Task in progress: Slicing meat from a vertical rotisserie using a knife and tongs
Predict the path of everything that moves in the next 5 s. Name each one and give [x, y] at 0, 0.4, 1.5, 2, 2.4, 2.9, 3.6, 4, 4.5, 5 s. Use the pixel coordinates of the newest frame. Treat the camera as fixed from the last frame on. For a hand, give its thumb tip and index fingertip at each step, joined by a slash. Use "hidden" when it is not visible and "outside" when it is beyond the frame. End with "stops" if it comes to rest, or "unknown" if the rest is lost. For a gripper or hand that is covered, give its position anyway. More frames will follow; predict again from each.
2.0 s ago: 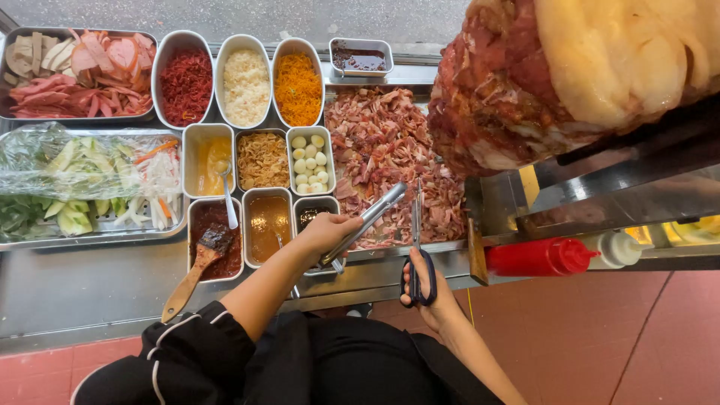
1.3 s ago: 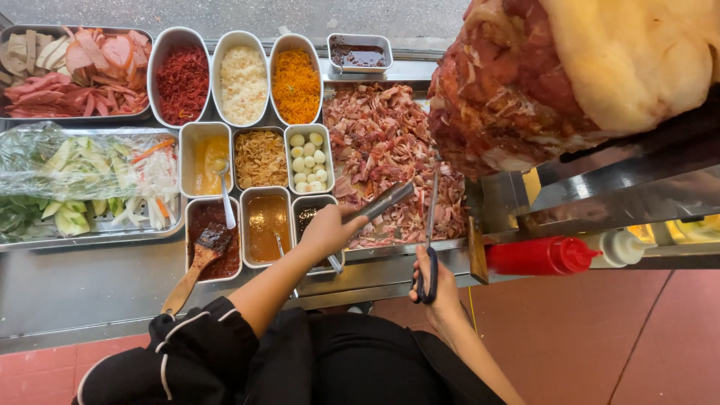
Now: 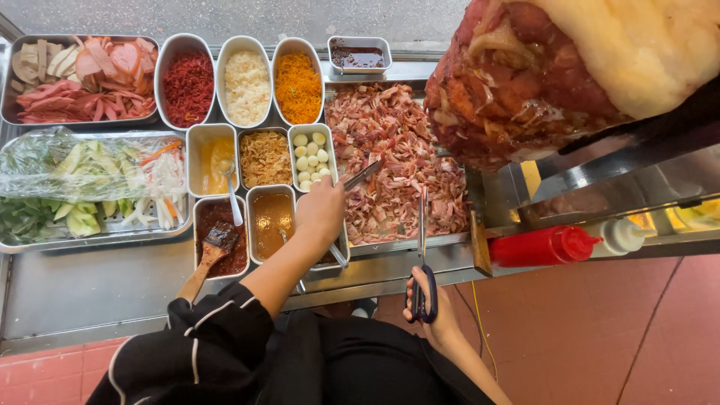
metal tongs: [356, 180] [365, 203] [342, 155] [352, 153] [344, 147] [361, 209] [366, 211] [371, 209] [367, 197] [371, 202]
black-handled scissors: [422, 261] [413, 257] [431, 247] [419, 259] [411, 255] [410, 237] [414, 241] [414, 239] [424, 244] [420, 249]
left hand: [345, 195]/[343, 179] [352, 209]/[353, 220] [343, 168]/[324, 170] [347, 162]/[334, 172] [336, 159]/[335, 167] [360, 205]/[354, 216] [363, 211]/[358, 213] [369, 216]/[364, 216] [368, 214]/[357, 215] [351, 215]/[352, 218]
right hand: [414, 270]/[407, 286] [411, 265]/[402, 283] [423, 250]/[417, 272] [413, 268]/[407, 285] [406, 264]/[401, 281] [411, 237]/[393, 256] [410, 240]/[400, 265] [410, 241]/[402, 265] [421, 244]/[410, 265] [420, 252]/[406, 273]

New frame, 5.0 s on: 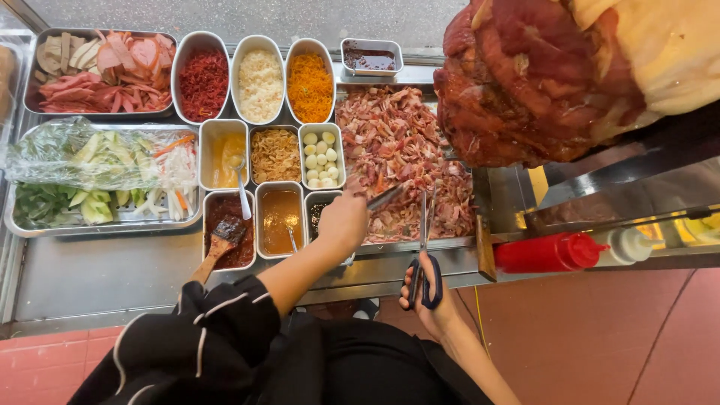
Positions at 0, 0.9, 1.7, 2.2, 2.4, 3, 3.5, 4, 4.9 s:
metal tongs: [377, 201] [356, 183] [346, 216] [350, 219] [354, 222] [372, 240] [361, 236] [334, 221] [333, 210]
black-handled scissors: [424, 250] [417, 257] [416, 245] [416, 247] [413, 244] [407, 234] [409, 241] [408, 251] [412, 248]
left hand: [356, 214]/[358, 216] [348, 194]/[336, 205] [340, 214]/[342, 228] [345, 222]/[349, 224] [348, 227]/[354, 228] [365, 255]/[362, 252] [357, 244]/[353, 243] [327, 224]/[324, 223] [329, 211]/[326, 208]
right hand: [424, 253]/[409, 274] [412, 263]/[403, 281] [415, 251]/[401, 271] [409, 254]/[403, 274] [415, 253]/[398, 274] [412, 232]/[390, 256] [409, 237]/[392, 265] [411, 257]/[400, 278] [408, 253]/[409, 277]

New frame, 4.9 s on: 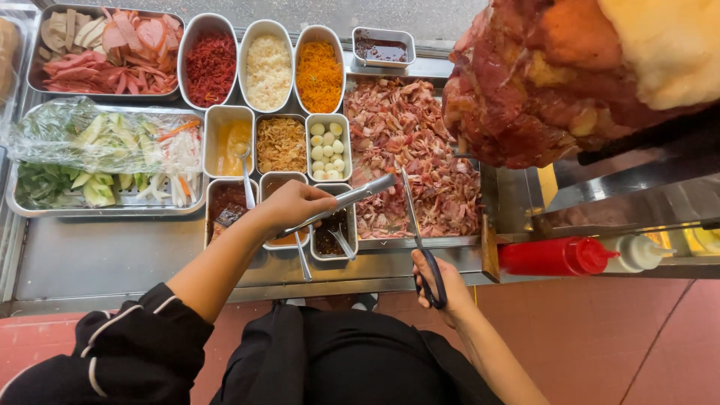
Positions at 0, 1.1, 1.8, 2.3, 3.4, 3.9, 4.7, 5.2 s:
metal tongs: [340, 202] hidden [342, 194] [277, 173] [62, 324] [175, 299] [323, 266] [367, 227]
black-handled scissors: [420, 244] [418, 258] [405, 252] [348, 256] [179, 310] [196, 259] stops
long wooden-handled knife: [488, 231] [488, 231] [488, 231] [488, 231] [488, 231] [488, 231] [487, 222] [470, 237]
left hand: [335, 203]/[333, 199] [352, 150]/[343, 145] [332, 213]/[327, 209] [262, 203]/[270, 200] [48, 345]/[85, 325] unknown
right hand: [413, 249]/[414, 274] [410, 268]/[406, 285] [397, 265]/[394, 280] [343, 270]/[347, 283] [172, 353]/[213, 332] unknown

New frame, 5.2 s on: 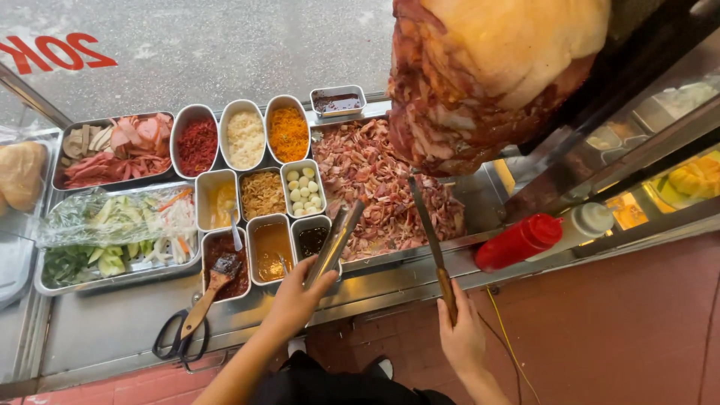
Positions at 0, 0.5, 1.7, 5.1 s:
metal tongs: [332, 247] [299, 211] hidden hidden
long wooden-handled knife: [433, 242] [392, 224] [377, 203] hidden
left hand: [335, 273]/[322, 258] [292, 233]/[289, 211] [333, 216]/[342, 203] unknown
right hand: [441, 303]/[453, 281] [397, 291]/[409, 276] [391, 265]/[399, 246] unknown

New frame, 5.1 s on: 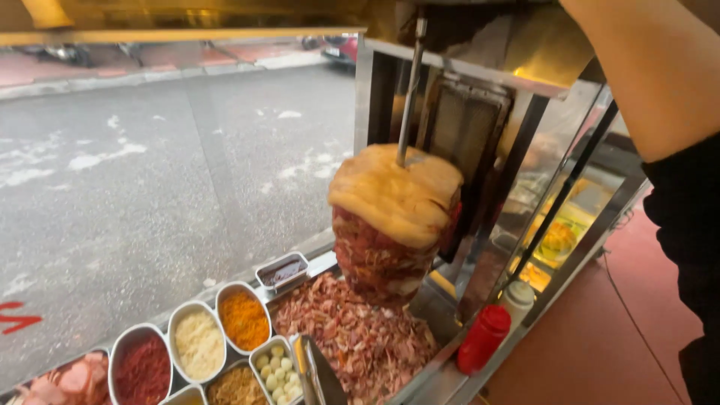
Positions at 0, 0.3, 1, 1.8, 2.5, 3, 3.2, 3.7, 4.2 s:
metal tongs: hidden [312, 385] [357, 346] [343, 315] [342, 313] [345, 312] [343, 312] [341, 311] [335, 314]
long wooden-handled knife: hidden [326, 390] [458, 260] [390, 231] [408, 264] [380, 238] [385, 251] [395, 289] [384, 299]

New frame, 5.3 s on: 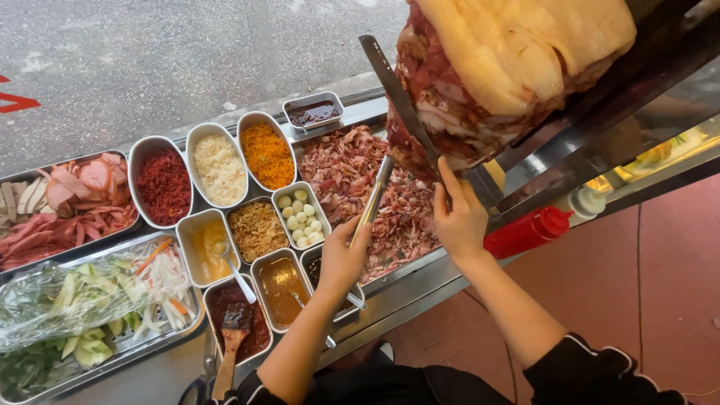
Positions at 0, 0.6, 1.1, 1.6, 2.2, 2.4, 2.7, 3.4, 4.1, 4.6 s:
metal tongs: [372, 202] [374, 186] [368, 179] [372, 158] [375, 166] [383, 167] [384, 166] [383, 172] [382, 173] [379, 176]
long wooden-handled knife: [405, 109] [422, 166] [421, 201] [457, 163] [473, 90] [474, 127] [465, 125] [434, 91] [448, 157] [430, 149]
meat stack on vertical spit: [501, 77] [501, 77] [501, 77] [498, 50] [495, 53] [498, 58] stops
left hand: [373, 225]/[367, 214] [374, 208]/[367, 196] [363, 199]/[361, 192] [371, 186]/[367, 173] [381, 198]/[372, 185] [389, 197]/[379, 184] [386, 200]/[377, 186] [384, 203]/[375, 187] stops
right hand: [442, 191]/[443, 169] [449, 230]/[449, 208] [448, 254]/[445, 231] [467, 249]/[487, 224] [492, 181]/[509, 157] [498, 196]/[512, 174] [491, 195]/[500, 172] [474, 179]/[480, 154] [474, 222]/[479, 200] [454, 216]/[459, 192]

